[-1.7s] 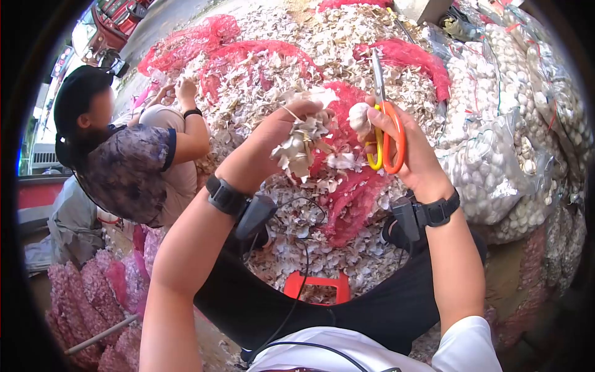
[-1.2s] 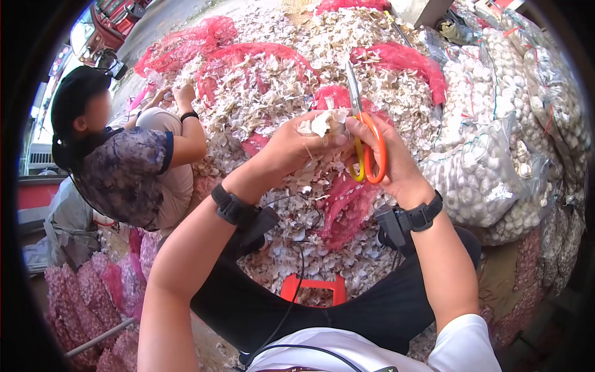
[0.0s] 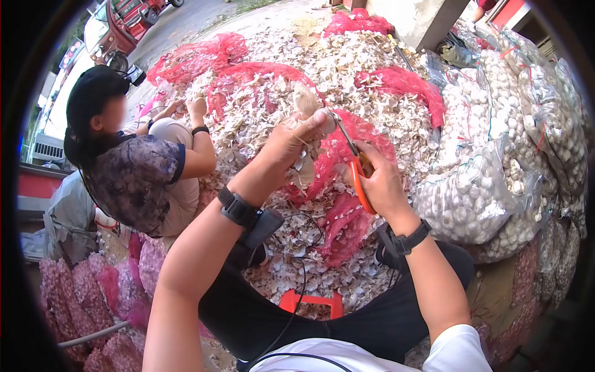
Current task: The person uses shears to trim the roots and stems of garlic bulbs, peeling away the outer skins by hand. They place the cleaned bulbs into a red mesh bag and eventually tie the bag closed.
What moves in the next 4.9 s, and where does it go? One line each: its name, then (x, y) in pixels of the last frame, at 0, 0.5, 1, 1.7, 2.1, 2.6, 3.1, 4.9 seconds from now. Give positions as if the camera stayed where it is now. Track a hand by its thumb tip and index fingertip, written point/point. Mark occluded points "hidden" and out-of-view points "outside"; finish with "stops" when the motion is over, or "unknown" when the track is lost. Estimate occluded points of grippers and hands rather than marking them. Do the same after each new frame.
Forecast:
orange and yellow shears: (356, 160) (372, 153) (384, 146) (389, 144) (387, 144) (362, 151) (371, 156) (351, 162)
handful of garlic bulbs: (311, 126) (320, 157) (319, 159) (322, 162) (325, 154) (326, 163) (316, 141) (324, 167)
trimmed white garlic bulbs: hidden (354, 144) (367, 143) (372, 142) (369, 141) (350, 153) hidden hidden
left hand: (321, 111)/(325, 120) (349, 141)/(350, 142) (330, 130)/(344, 144) (334, 137)/(343, 150) (340, 145)/(346, 148) (329, 129)/(346, 143) (318, 112)/(336, 123) (315, 163)/(337, 165)
right hand: (340, 170)/(353, 146) (364, 141)/(355, 140) (374, 138)/(371, 127) (378, 134)/(374, 124) (374, 138)/(375, 123) (348, 158)/(358, 132) (352, 171)/(369, 138) (341, 154)/(338, 152)

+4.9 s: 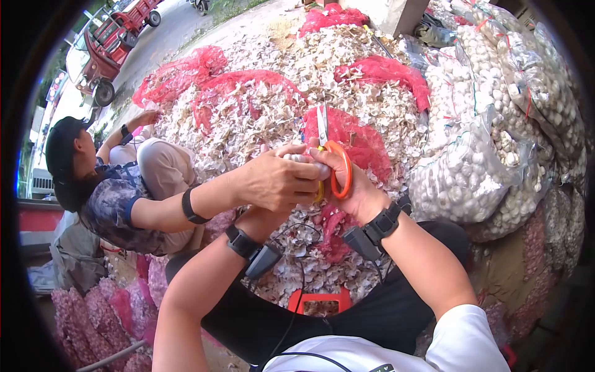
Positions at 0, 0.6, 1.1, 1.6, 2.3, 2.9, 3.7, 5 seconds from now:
orange and yellow shears: (328, 156) (334, 156) (334, 153) (328, 158) (327, 153) (316, 154) (336, 147) (341, 151)
handful of garlic bulbs: (302, 165) hidden hidden hidden (305, 155) (304, 148) (307, 155) (295, 149)
left hand: (293, 162)/(316, 161) (285, 161)/(317, 166) (291, 159)/(324, 168) (297, 162)/(319, 162) (294, 138)/(314, 145) (292, 132)/(307, 137) (291, 123)/(316, 127) (273, 122)/(303, 127)
right hand: (317, 149)/(314, 148) (322, 152)/(320, 141) (326, 155)/(319, 145) (332, 156)/(325, 145) (328, 149)/(327, 136) (309, 169)/(325, 126) (341, 143)/(340, 127) (352, 135)/(347, 135)

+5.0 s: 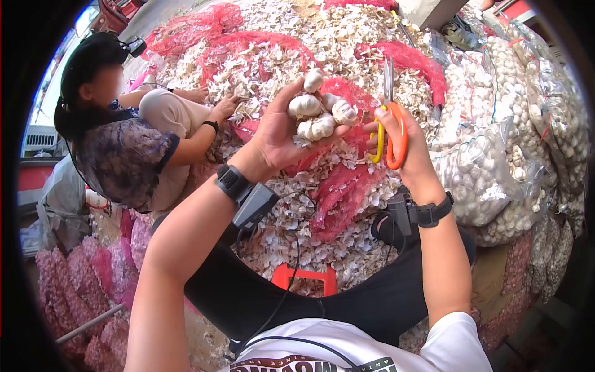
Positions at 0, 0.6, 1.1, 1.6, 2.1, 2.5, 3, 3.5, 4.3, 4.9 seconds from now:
orange and yellow shears: (390, 119) (361, 146) (346, 168) stops
handful of garlic bulbs: (318, 112) (319, 123) (335, 151) (328, 136) (310, 124) (318, 119) hidden hidden hidden (337, 169)
trimmed white garlic bulbs: hidden hidden hidden (363, 132) (358, 134) (363, 117) (401, 142) (422, 143) (411, 141) (381, 162)
left hand: (299, 78)/(329, 91) (310, 93)/(330, 104) (345, 116)/(355, 137) (340, 107)/(353, 125) (309, 91)/(325, 105) (318, 94)/(332, 103) (309, 211)/(306, 206) (299, 210)/(297, 211) (307, 214)/(300, 202) (359, 145)/(358, 156)
right hand: (384, 109)/(375, 109) (363, 145)/(375, 135) (355, 118)/(339, 125) (375, 106)/(351, 118) (350, 120)/(346, 115) (354, 119)/(353, 111) (393, 120)/(386, 118) (417, 117)/(410, 115) (402, 125)/(394, 123) (367, 168)/(366, 133)

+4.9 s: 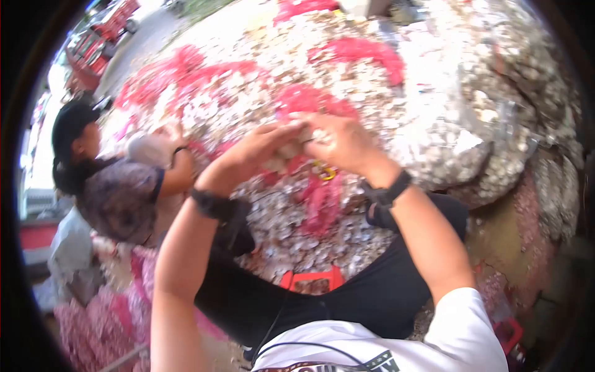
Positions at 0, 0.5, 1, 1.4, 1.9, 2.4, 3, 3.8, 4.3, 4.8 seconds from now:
orange and yellow shears: (325, 171) (325, 171) (325, 171) (325, 171) (318, 162) (314, 170) (294, 86) (274, 112) (282, 111) (284, 109)
handful of garlic bulbs: (284, 153) (267, 141) (260, 144) (266, 153) (225, 133) (206, 122) (222, 121) (225, 98) (223, 104) (228, 101)
trimmed white garlic bulbs: (321, 137) (444, 82) (519, 139) hidden hidden hidden hidden hidden hidden hidden
left hand: (294, 127)/(301, 138) (271, 104)/(281, 124) (262, 116)/(269, 133) (270, 133)/(275, 140) (216, 98)/(238, 116) (205, 107)/(215, 97) (206, 97)/(232, 100) (211, 83)/(230, 85) (209, 89)/(226, 94) (214, 88)/(232, 92)
right hand: (309, 145)/(300, 116) (457, 67)/(438, 61) (527, 135)/(521, 129) (525, 122)/(516, 115) (323, 165)/(322, 162) (314, 168)/(323, 165) (280, 97)/(291, 78) (268, 123)/(273, 90) (284, 127)/(279, 95) (283, 120)/(282, 92)

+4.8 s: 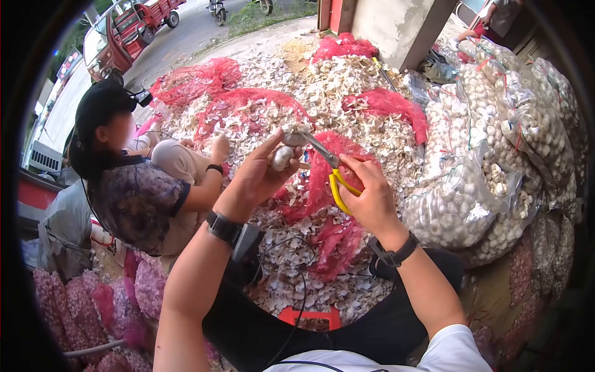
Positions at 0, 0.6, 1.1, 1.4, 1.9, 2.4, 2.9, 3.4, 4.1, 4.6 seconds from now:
orange and yellow shears: (338, 169) (336, 176) (357, 179) (347, 185) (346, 180) (356, 176) (357, 181) (362, 180) stops
handful of garlic bulbs: (288, 148) (298, 154) (326, 158) (313, 149) (309, 151) (315, 147) (314, 151) (320, 145) (319, 153) (319, 155)
left hand: (277, 131)/(293, 139) (294, 137)/(308, 141) (327, 142)/(326, 149) (315, 135)/(323, 135) (309, 140)/(318, 144) (318, 141)/(324, 135) (317, 146)/(321, 137) (319, 150)/(316, 137) (316, 143)/(323, 139) (320, 148)/(326, 146)
right hand: (340, 183)/(345, 156) (343, 182)/(346, 160) (366, 177)/(367, 161) (357, 181)/(360, 161) (344, 186)/(353, 169) (348, 186)/(362, 166) (346, 190)/(359, 173) stops

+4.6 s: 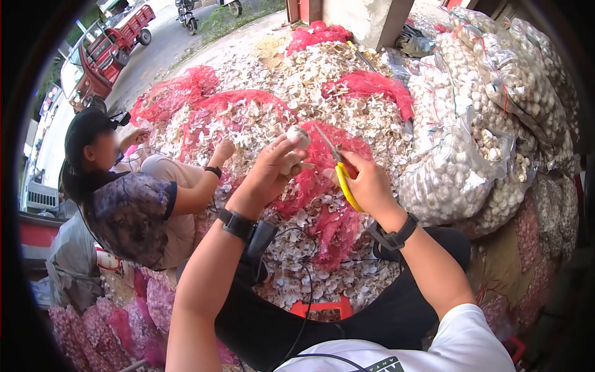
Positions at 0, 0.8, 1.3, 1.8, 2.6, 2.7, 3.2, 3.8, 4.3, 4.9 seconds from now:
orange and yellow shears: (341, 167) (347, 166) (353, 157) (353, 158) (345, 162) (344, 164) (353, 157) (356, 157) (362, 150) (357, 153)
handful of garlic bulbs: (295, 146) (298, 143) (323, 167) (319, 171) (315, 178) (314, 179) (323, 162) (322, 159) (326, 162) (328, 166)
left hand: (295, 139)/(301, 136) (311, 156)/(300, 135) (333, 175)/(334, 152) (314, 160)/(329, 156) (309, 158)/(323, 163) (308, 155)/(323, 160) (328, 172)/(325, 149) (321, 164)/(326, 146) (326, 170)/(328, 145) (327, 176)/(326, 150)
right hand: (329, 174)/(341, 157) (337, 171)/(346, 153) (339, 158)/(339, 142) (341, 158)/(336, 142) (326, 170)/(328, 146) (329, 168)/(328, 148) (340, 155)/(339, 146) (343, 154)/(342, 141) (349, 150)/(351, 134) (343, 154)/(345, 137)

